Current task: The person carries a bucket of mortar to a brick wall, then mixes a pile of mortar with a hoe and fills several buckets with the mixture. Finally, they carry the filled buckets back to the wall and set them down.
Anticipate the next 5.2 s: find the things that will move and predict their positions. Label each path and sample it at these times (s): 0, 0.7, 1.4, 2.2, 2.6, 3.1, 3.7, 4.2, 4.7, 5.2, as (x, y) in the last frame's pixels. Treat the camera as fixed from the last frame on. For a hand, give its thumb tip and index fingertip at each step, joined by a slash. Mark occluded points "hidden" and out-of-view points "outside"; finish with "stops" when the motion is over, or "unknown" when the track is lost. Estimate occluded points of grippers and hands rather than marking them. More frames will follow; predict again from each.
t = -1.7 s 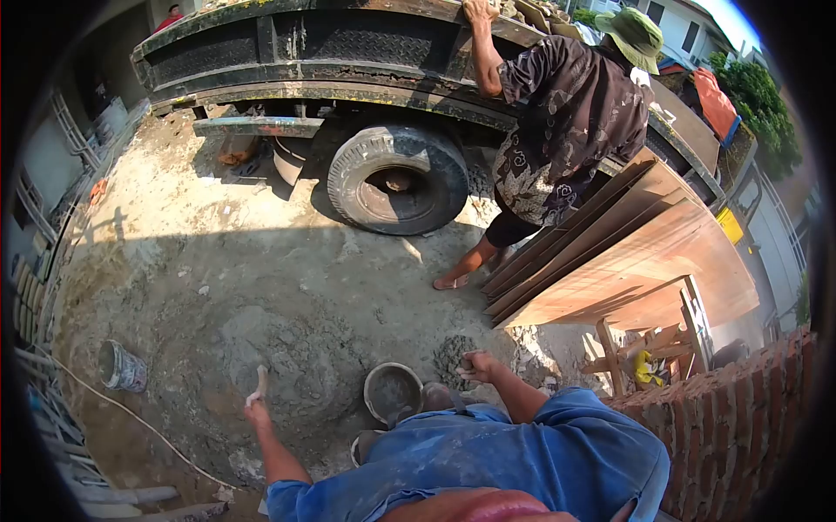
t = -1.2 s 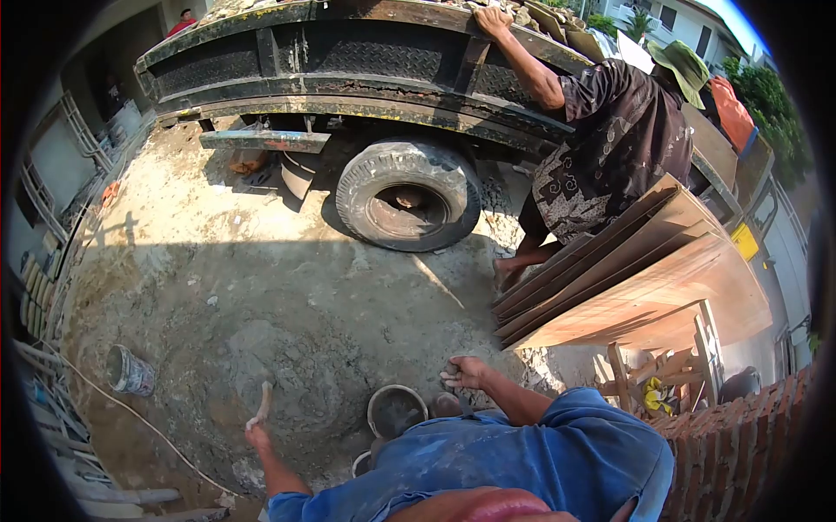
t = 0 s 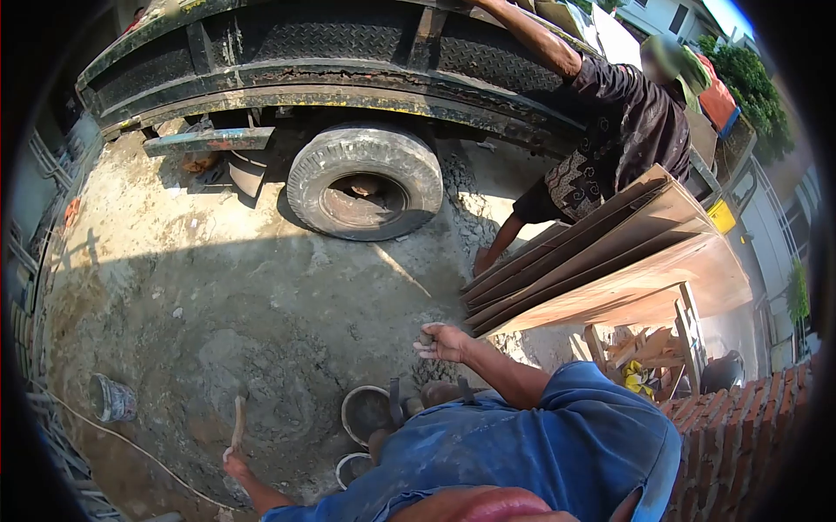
wooden-handled hoe: (239, 418) (239, 418) (239, 417) (239, 422) (246, 423) (257, 414) (248, 415) (249, 417) (251, 418) (258, 418)
left hand: (228, 446)/(229, 441) (228, 447)/(229, 443) (231, 446)/(231, 443) (229, 446)/(233, 443) (257, 446)/(256, 447) (291, 454)/(289, 455) (282, 456)/(280, 456) (281, 456)/(279, 454) (280, 455)/(280, 455) (301, 448)/(297, 448)
right hand: (425, 324)/(422, 326) (439, 173)/(431, 174) (369, 196)/(365, 190) (455, 453)/(456, 458) (475, 454)/(478, 451) (449, 391)/(452, 388) (430, 392)/(435, 392) (429, 391)/(434, 391) (434, 389)/(439, 391) (419, 402)/(421, 403)

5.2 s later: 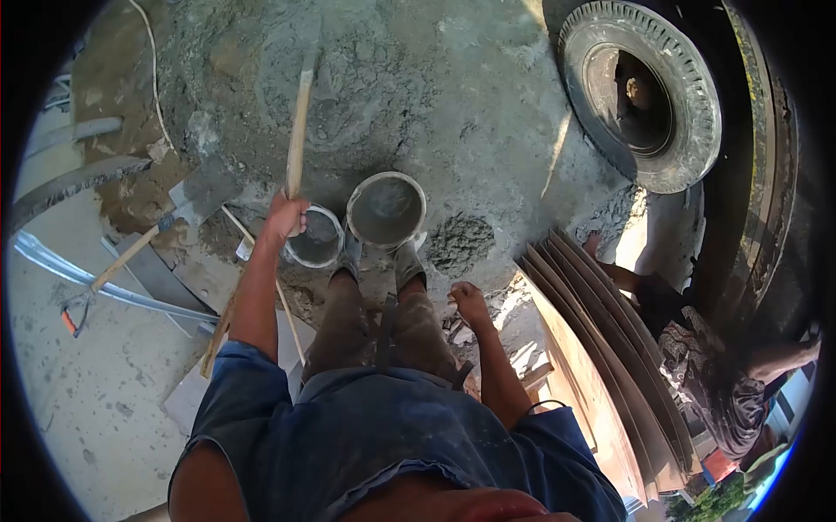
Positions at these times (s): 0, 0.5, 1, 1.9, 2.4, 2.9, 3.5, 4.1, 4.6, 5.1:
wooden-handled hoe: (300, 115) (299, 140) (280, 163) (312, 124) (313, 141) (326, 125) (304, 128) (287, 124) (320, 136) (333, 140)
wide grey mortar bucket: (387, 210) (387, 210) (382, 202) (430, 178) (409, 163) stops
left hand: (307, 199)/(301, 192) (324, 224)/(316, 211) (286, 219)/(285, 201) (308, 205)/(299, 191) (335, 236)/(327, 219) (358, 265)/(351, 249) (276, 261)/(276, 252) (226, 207)/(229, 197) (277, 281)/(274, 273) (350, 267)/(350, 261)
right hand: (452, 285)/(450, 283) (359, 233)/(361, 230) (409, 195)/(426, 183) (411, 206)/(404, 213) (308, 127)/(311, 140) (300, 125)/(308, 121) (288, 118)/(293, 118) (314, 103)/(315, 104) (283, 137)/(290, 132) (322, 128)/(327, 129)

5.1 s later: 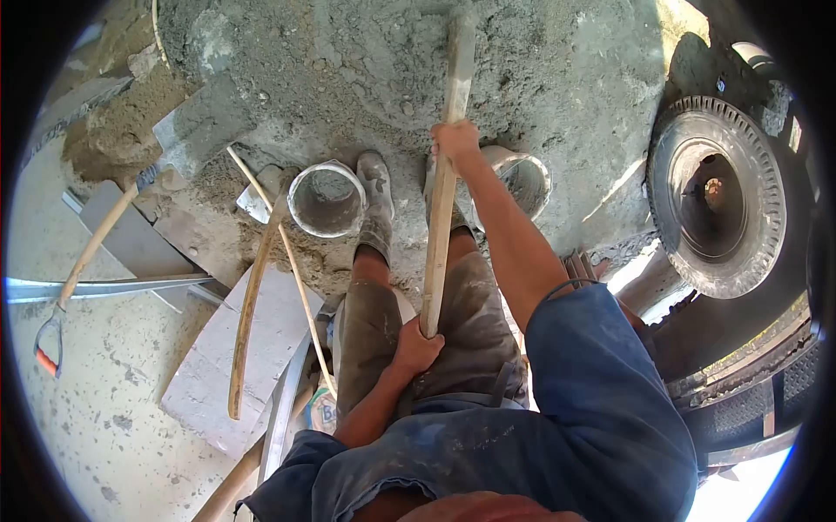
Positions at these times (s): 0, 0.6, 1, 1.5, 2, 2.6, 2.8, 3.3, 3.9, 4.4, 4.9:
wooden-handled hoe: (449, 150) (455, 133) (510, 35) (374, 53) (474, 91) (455, 119) (518, 54) (434, 195) (489, 13) (495, 105) (675, 311)
left hand: (438, 328)/(433, 314) (426, 354)/(422, 338) (424, 232)/(419, 208) (357, 292)/(352, 277) (555, 365)/(546, 358) (404, 362)/(405, 338) (403, 268)/(408, 243) (296, 380)/(296, 374) (403, 229)/(403, 201) (554, 466)/(564, 286) unknown
right hand: (436, 121)/(440, 124) (436, 125)/(438, 128) (502, 6)/(502, 11) (344, 45)/(351, 48) (446, 99)/(452, 96) (430, 111)/(433, 115) (510, 23)/(512, 30) (368, 200)/(381, 200) outside (464, 34)/(467, 39) (621, 190)/(624, 200)

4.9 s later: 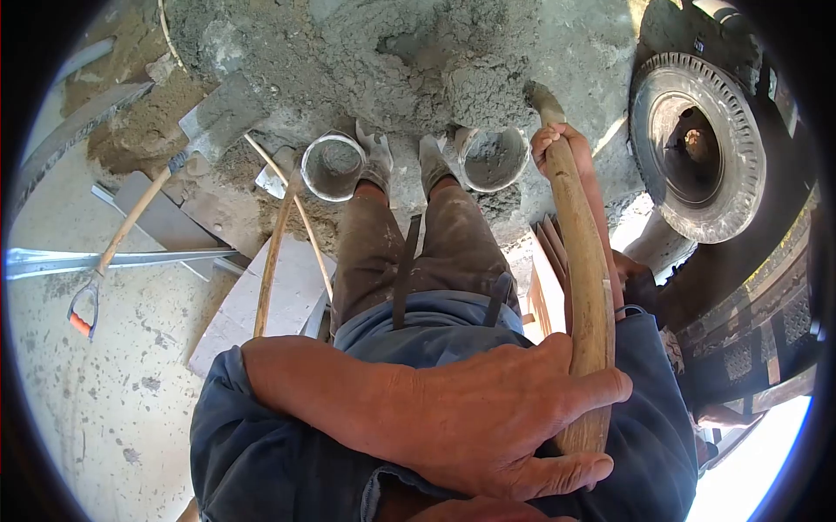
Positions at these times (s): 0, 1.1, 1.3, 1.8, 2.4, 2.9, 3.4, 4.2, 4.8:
wooden-handled hoe: (564, 170) (441, 72) (362, 66) (468, 89) (453, 200) (435, 178) (450, 174) (417, 55) (513, 234)
left hand: (603, 466)/(606, 382) (329, 213)/(330, 195) (332, 192)/(328, 168) (458, 319)/(492, 207) (266, 254)/(280, 237) (285, 205)/(296, 195) (284, 240)/(287, 229) (320, 146)/(367, 91) (381, 419)/(442, 313)
right hand: (551, 120)/(554, 127) (448, 42)/(449, 45) (377, 23)/(380, 25) (478, 48)/(479, 52) (486, 177)/(487, 179) (447, 170)/(447, 173) (429, 158)/(435, 157) (431, 16)/(432, 20) (545, 185)/(544, 190)

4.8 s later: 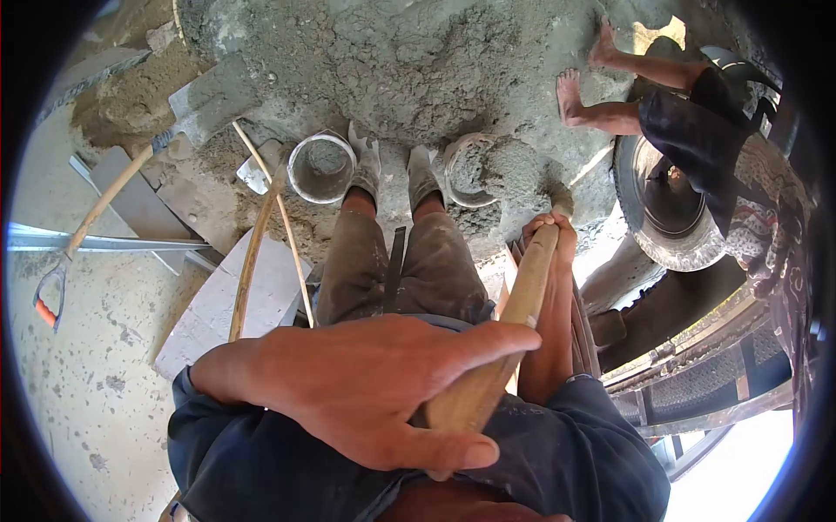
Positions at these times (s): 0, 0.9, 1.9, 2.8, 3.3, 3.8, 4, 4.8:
wooden-handled hoe: (538, 254) (430, 243) (455, 289) (457, 297) (465, 319) (317, 262) (362, 283) (473, 283)
left hand: (466, 448)/(510, 332) (276, 288)/(284, 279) (383, 320)/(383, 305) (443, 352)/(434, 336) (440, 390)/(434, 369) (154, 328)/(157, 316) (200, 312)/(206, 301) (436, 336)/(434, 322)
right hand: (550, 207)/(550, 212) (459, 219)/(459, 220) (470, 272)/(469, 272) (464, 265)/(461, 265) (477, 280)/(475, 280) (334, 256)/(333, 253) (379, 272)/(376, 271) (487, 258)/(484, 258)

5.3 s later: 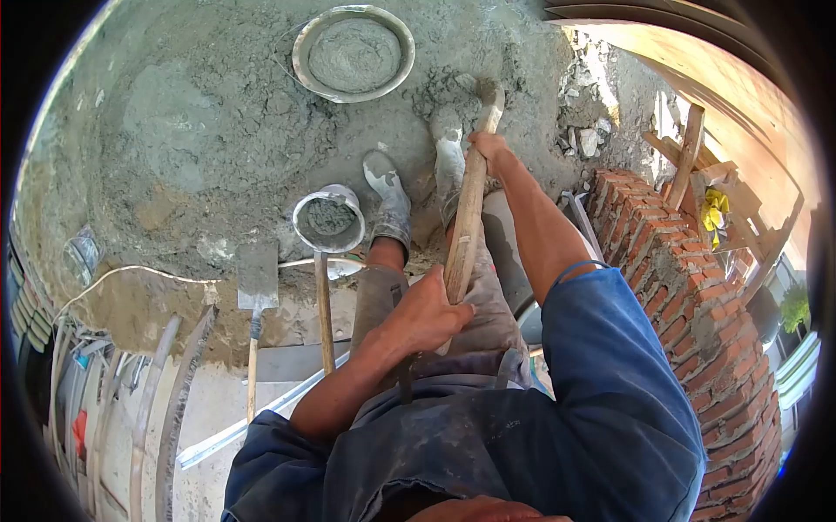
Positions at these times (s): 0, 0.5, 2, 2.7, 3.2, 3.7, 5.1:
wooden-handled hoe: (474, 176) (444, 207) (474, 200) (452, 222) (348, 299) (504, 186) (504, 146)
left hand: (470, 303)/(454, 276) (381, 410)/(369, 368) (441, 315)/(426, 287) (400, 372)/(386, 336) (292, 456)/(292, 447) (393, 331)/(393, 319) (402, 253)/(394, 245)
right hand: (470, 131)/(474, 135) (473, 125)/(472, 132) (473, 162)/(482, 163) (460, 162)/(461, 166) (327, 306)/(330, 304) (477, 179)/(493, 177) (463, 150)/(474, 155)

